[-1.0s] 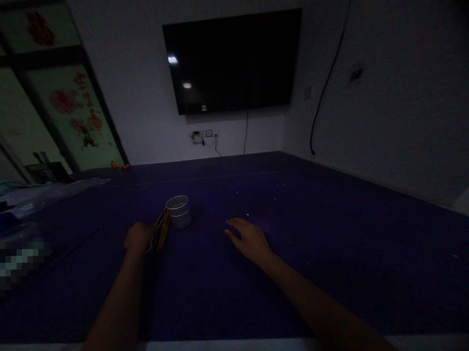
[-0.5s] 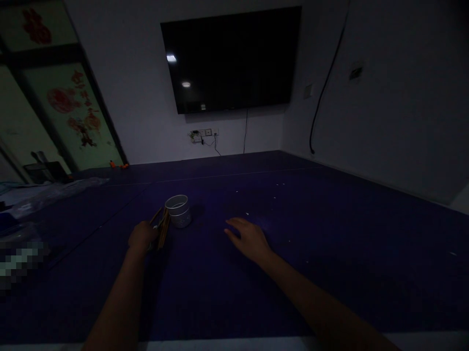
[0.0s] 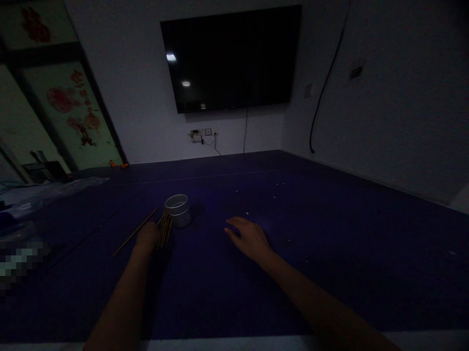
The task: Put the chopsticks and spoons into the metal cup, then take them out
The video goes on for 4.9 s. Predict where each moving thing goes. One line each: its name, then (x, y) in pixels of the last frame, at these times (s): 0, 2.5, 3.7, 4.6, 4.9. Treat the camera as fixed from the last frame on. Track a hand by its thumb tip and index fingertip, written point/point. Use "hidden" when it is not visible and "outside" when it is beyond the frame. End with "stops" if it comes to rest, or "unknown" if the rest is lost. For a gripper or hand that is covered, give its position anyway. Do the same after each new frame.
left hand: (161, 231)/(158, 232) (155, 226)/(151, 229) (229, 221)/(226, 221) stops
right hand: (227, 229)/(224, 222) (227, 230)/(224, 224) (239, 221)/(234, 225) (227, 232)/(224, 238) (232, 236)/(227, 239)

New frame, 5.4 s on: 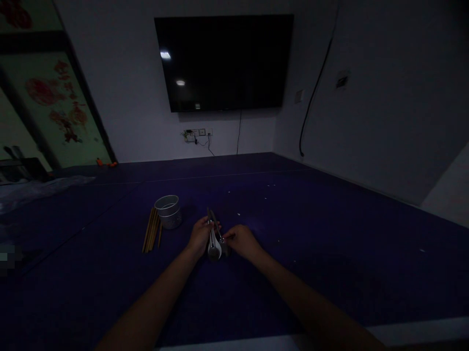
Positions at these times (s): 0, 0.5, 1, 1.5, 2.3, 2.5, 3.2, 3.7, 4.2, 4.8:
white ceramic spoon: (215, 245) (214, 248) (213, 247) (214, 244) (212, 242) (212, 242) (210, 242) (212, 232) stops
metal spoon: (213, 241) (214, 239) (218, 232) (223, 234) (222, 233) (222, 234) (225, 231) (230, 235) stops
right hand: (226, 240)/(220, 242) (213, 243)/(213, 246) (217, 237)/(214, 241) (221, 236)/(222, 240) (221, 239)/(224, 242) (222, 240)/(224, 243) (224, 236)/(227, 241) (230, 241)/(233, 245) (229, 242)/(232, 245) (228, 241)/(229, 244)

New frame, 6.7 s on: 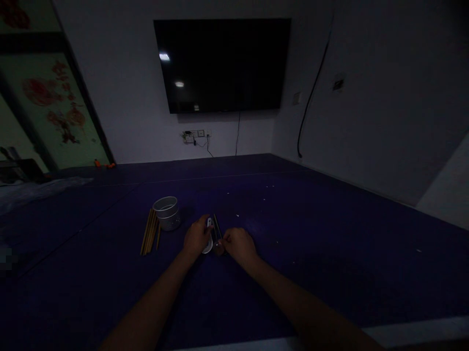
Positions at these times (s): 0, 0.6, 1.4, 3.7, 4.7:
right hand: (221, 242)/(223, 244) (222, 240)/(223, 243) (225, 240)/(225, 243) (228, 228)/(230, 234) (228, 228)/(230, 234)

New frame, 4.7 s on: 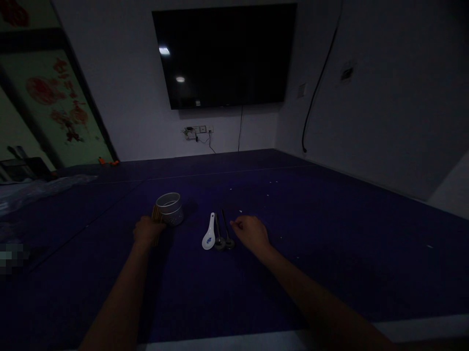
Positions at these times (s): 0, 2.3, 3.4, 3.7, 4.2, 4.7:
bundle of wooden chopsticks: (153, 225) (105, 181) (238, 217) (243, 223) (249, 223) (247, 226)
white ceramic spoon: (210, 234) (210, 234) (210, 234) (210, 234) (211, 223) (208, 223)
left hand: (164, 224)/(149, 223) (132, 199)/(108, 187) (242, 223)/(243, 214) (244, 223)/(248, 217) (235, 234)/(233, 227) (226, 235)/(226, 225)
right hand: (232, 223)/(234, 229) (237, 213)/(237, 220) (231, 217)/(231, 217) (235, 215)/(239, 217) (242, 217)/(242, 216) (239, 222)/(238, 221)

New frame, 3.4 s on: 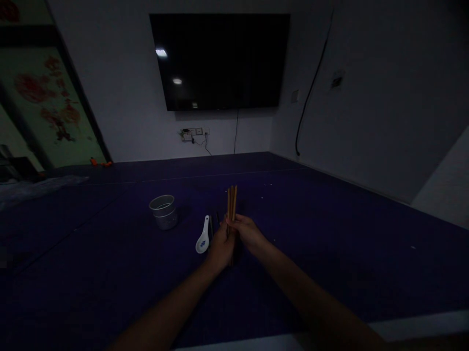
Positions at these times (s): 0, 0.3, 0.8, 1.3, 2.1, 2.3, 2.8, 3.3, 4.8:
bundle of wooden chopsticks: (232, 220) (237, 226) (243, 226) (241, 229) (232, 233) (232, 233) (225, 234) (226, 235) (222, 240)
white ceramic spoon: (203, 238) (203, 238) (205, 227) (202, 226) (196, 223) stops
left hand: (236, 227)/(237, 217) (237, 227)/(242, 221) (229, 237)/(228, 230) (219, 238)/(220, 228) (211, 236)/(212, 227) (211, 235)/(213, 228) (216, 237)/(216, 232) (218, 240)/(222, 236) (215, 246)/(221, 242)
right hand: (225, 220)/(225, 220) (229, 218)/(233, 220) (236, 220)/(236, 219) (233, 225)/(232, 224) (225, 233)/(223, 227) (225, 233)/(224, 227) (218, 233)/(215, 227) (220, 231)/(217, 226) (221, 236)/(214, 237)

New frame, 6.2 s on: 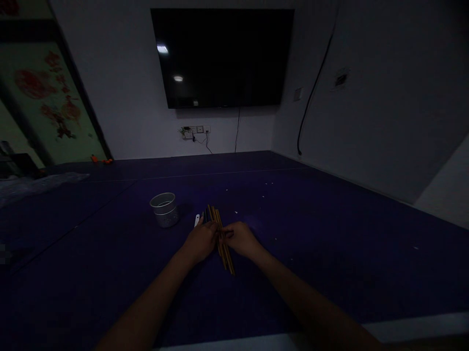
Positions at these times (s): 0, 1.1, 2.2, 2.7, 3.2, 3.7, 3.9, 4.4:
right hand: (222, 242)/(217, 242) (214, 250)/(214, 239) (223, 239)/(219, 238) (221, 240)/(218, 237) (221, 238)/(217, 233) (221, 241)/(217, 233) stops

